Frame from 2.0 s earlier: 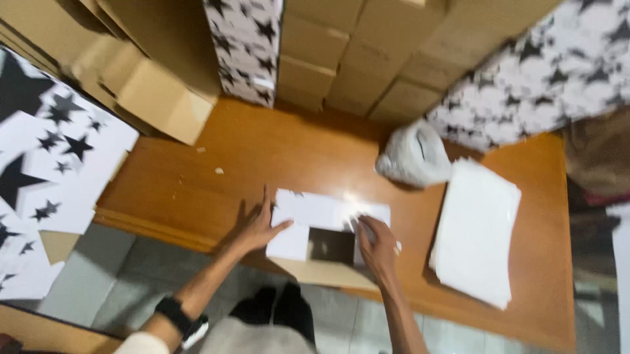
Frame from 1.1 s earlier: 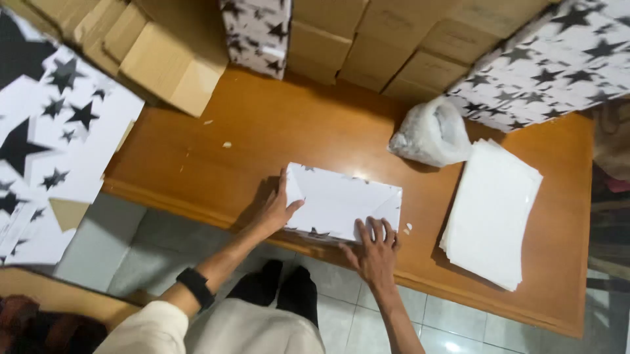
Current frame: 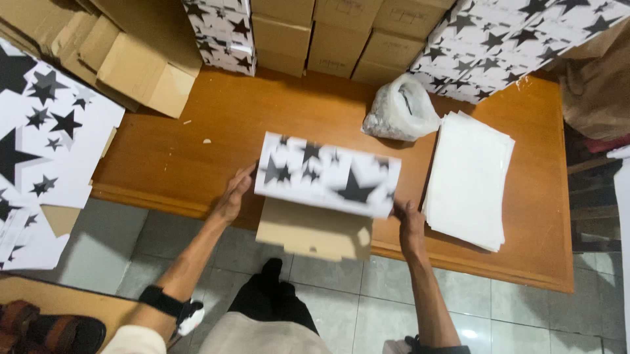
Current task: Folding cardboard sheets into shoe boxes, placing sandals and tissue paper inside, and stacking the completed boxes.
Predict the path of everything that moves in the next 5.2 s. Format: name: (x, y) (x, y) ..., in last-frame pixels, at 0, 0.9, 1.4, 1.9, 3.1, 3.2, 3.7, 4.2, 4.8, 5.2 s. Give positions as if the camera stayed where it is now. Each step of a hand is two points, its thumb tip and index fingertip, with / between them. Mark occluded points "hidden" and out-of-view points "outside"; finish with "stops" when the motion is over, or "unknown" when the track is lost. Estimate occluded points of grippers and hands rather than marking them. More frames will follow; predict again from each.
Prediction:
star-patterned shoe box: (327, 187) (337, 153) (330, 178) (336, 176) (340, 162) (340, 162) (342, 166) (346, 162) (342, 166) (339, 163)
left hand: (246, 178)/(255, 167) (305, 196)/(293, 199) (283, 166)/(259, 146) (300, 187)/(302, 171) (274, 157)/(275, 142) (271, 166)/(276, 153) (285, 162)/(284, 170) (294, 159)/(289, 173) (286, 169)/(283, 174) (287, 175)/(275, 181)
right hand: (403, 204)/(390, 198) (339, 205)/(354, 180) (400, 176)/(404, 175) (368, 198)/(368, 197) (379, 188)/(379, 177) (396, 192)/(398, 183) (386, 193)/(391, 188) (367, 212)/(393, 180) (375, 203)/(383, 191) (382, 202)/(389, 203)

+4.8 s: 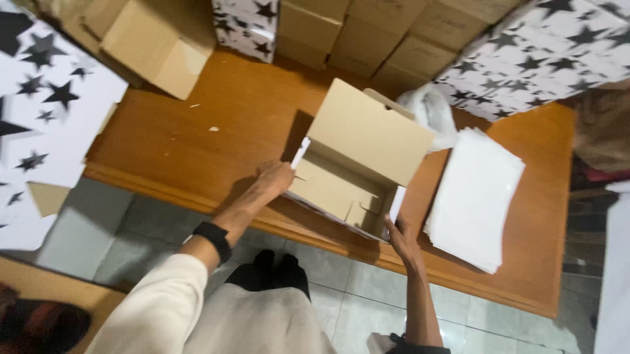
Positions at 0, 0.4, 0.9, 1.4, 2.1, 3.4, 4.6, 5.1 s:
star-patterned shoe box: (350, 175) (347, 171) (350, 172) (349, 175) (344, 176) (334, 168) stops
left hand: (292, 171)/(287, 175) (293, 178)/(278, 182) (292, 201)/(292, 191) (289, 217)/(304, 200) (295, 222)/(298, 201) (425, 250)/(425, 236) (431, 232)/(423, 227) (423, 232)/(414, 232)
right hand: (380, 218)/(388, 206) (387, 217)/(393, 218) (390, 228)/(393, 232) (374, 241)/(370, 226) (364, 246)/(367, 226) (474, 256)/(493, 259) (511, 252)/(508, 256) (492, 258)/(498, 255)

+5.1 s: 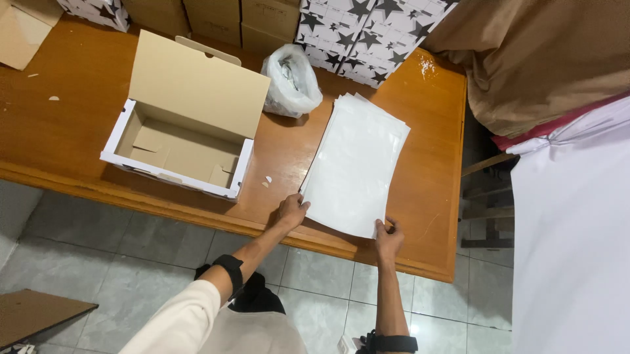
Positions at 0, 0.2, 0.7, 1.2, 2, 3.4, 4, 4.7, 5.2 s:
star-patterned shoe box: (182, 136) (182, 136) (182, 136) (182, 136) (182, 136) (182, 136) (182, 136) (182, 136) (186, 151)
white tissue paper sheet: (354, 166) (354, 167) (356, 173) (323, 202) (251, 172) (185, 178) (192, 170) stops
small silica gel packet: hidden hidden hidden hidden hidden hidden hidden (286, 72) (171, 169)
left hand: (309, 203)/(303, 204) (309, 199)/(304, 195) (309, 193)/(319, 187) (269, 207)/(270, 209) (211, 167)/(220, 162) (165, 164)/(177, 163) (197, 156)/(216, 133) (170, 137)/(180, 111) (149, 146)/(158, 127)
right hand: (377, 221)/(385, 218) (378, 223)/(386, 219) (384, 213)/(375, 224) (357, 202)/(344, 199) (294, 170)/(280, 156) (206, 178)/(205, 171) (303, 100)/(299, 95) (297, 90)/(299, 90) (231, 161)/(225, 146)

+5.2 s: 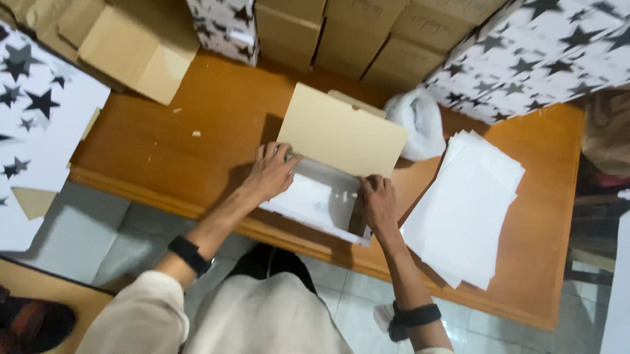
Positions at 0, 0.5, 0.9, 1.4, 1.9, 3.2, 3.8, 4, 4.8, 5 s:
star-patterned shoe box: (325, 184) (333, 175) (333, 183) (333, 182) (332, 195) (333, 190) stops
left hand: (291, 176)/(299, 158) (282, 212)/(286, 202) (286, 188)/(287, 166) (295, 142)/(280, 108) (270, 136)/(278, 129) (298, 211)/(283, 178) stops
right hand: (363, 194)/(358, 179) (337, 236)/(350, 222) (369, 208)/(376, 200) (380, 175)/(417, 161) (407, 190)/(407, 174) (349, 229)/(351, 214) (341, 227)/(353, 211) (343, 222)/(353, 207) (344, 226)/(356, 215) (343, 232)/(357, 219)

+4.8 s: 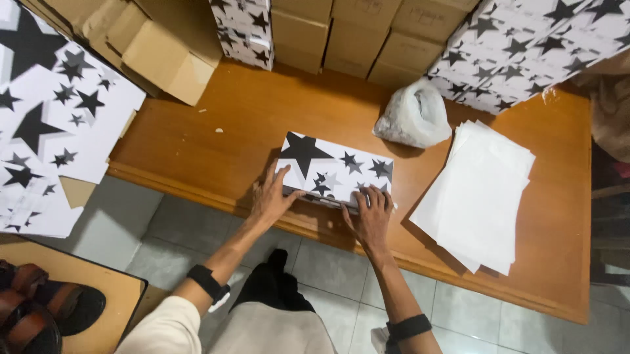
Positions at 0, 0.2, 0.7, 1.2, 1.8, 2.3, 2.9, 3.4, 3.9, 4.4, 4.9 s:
left hand: (303, 193)/(287, 165) (302, 193)/(286, 165) (303, 192)/(288, 164) (307, 189)/(288, 164) (302, 186)/(292, 157) (301, 184)/(285, 154) (301, 188)/(289, 154) (298, 175)/(286, 149) (302, 179)/(286, 149) (293, 176)/(277, 154) (292, 175)/(286, 157)
right hand: (344, 203)/(355, 191) (343, 208)/(356, 195) (345, 204)/(352, 192) (345, 204)/(351, 194) (347, 205)/(346, 190) (331, 209)/(325, 190) (318, 197)/(312, 185) (318, 196)/(313, 186) (319, 198)/(313, 186) (365, 200)/(393, 184) (386, 202)/(399, 196)

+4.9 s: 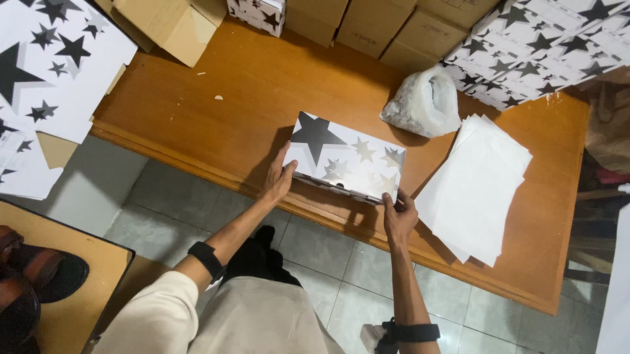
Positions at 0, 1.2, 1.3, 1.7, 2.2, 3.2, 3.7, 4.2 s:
left hand: (294, 161)/(287, 141) (315, 177)/(286, 142) stops
right hand: (386, 195)/(399, 190) (364, 194)/(379, 194) (363, 192)/(377, 191) (344, 206)/(343, 191) (338, 207)/(341, 194) (338, 198)/(336, 190) (342, 199)/(339, 190) (349, 196)/(349, 190)

